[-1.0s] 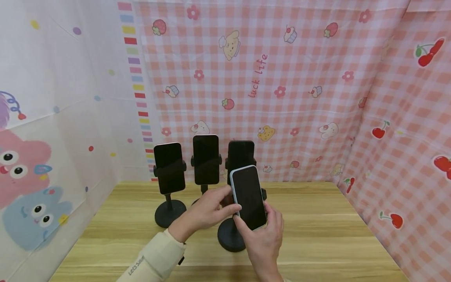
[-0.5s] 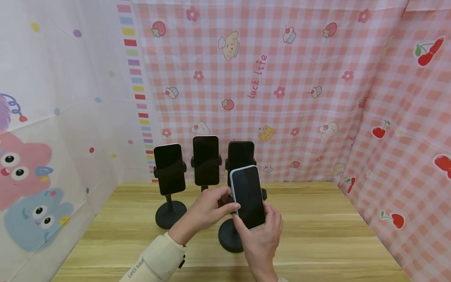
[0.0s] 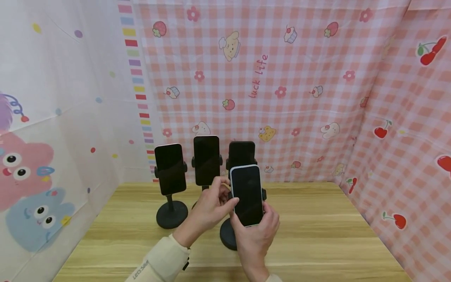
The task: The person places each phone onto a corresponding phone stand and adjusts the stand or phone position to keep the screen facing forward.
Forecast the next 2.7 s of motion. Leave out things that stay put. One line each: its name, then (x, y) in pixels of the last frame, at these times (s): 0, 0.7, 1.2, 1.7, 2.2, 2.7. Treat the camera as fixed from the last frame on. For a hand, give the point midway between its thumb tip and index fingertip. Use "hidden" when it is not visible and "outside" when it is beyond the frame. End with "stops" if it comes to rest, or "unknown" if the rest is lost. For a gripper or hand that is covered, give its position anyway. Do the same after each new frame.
black phone stand with round base: (229, 233) (234, 232) (236, 232) stops
right hand: (244, 202) (251, 196) (250, 186) stops

